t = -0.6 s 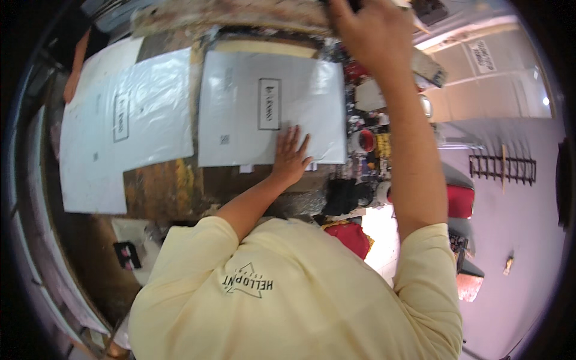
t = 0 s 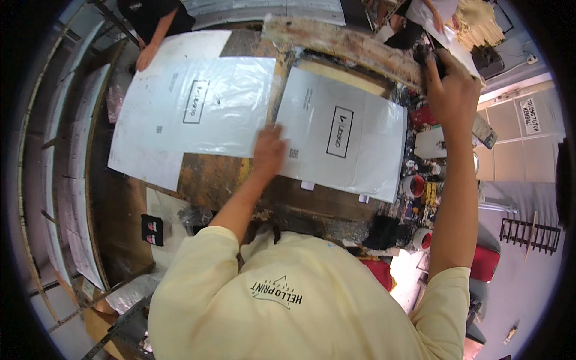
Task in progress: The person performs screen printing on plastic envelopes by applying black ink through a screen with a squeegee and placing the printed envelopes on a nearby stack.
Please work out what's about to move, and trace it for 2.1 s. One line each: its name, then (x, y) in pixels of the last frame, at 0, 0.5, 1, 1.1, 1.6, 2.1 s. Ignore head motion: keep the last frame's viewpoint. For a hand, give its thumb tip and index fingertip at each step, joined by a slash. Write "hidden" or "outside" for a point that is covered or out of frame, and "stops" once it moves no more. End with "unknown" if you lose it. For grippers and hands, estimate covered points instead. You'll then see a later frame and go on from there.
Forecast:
white plastic envelope with black logo: (211, 104) (206, 103) (244, 111) (271, 117) (349, 132) (347, 136)
wooden screen printing frame: (351, 45) (359, 49) (360, 54) (359, 55) (376, 63) (378, 60)
left hand: (291, 146)/(288, 136) (246, 127)/(248, 119) (297, 127)/(296, 117) (328, 139)/(325, 129) (386, 191)/(383, 168) (361, 184)/(365, 170)
right hand: (426, 58)/(436, 53) (427, 61)/(438, 54) (422, 58)/(435, 61) (420, 58)/(434, 62) (415, 60)/(428, 56) (421, 53)/(434, 60)

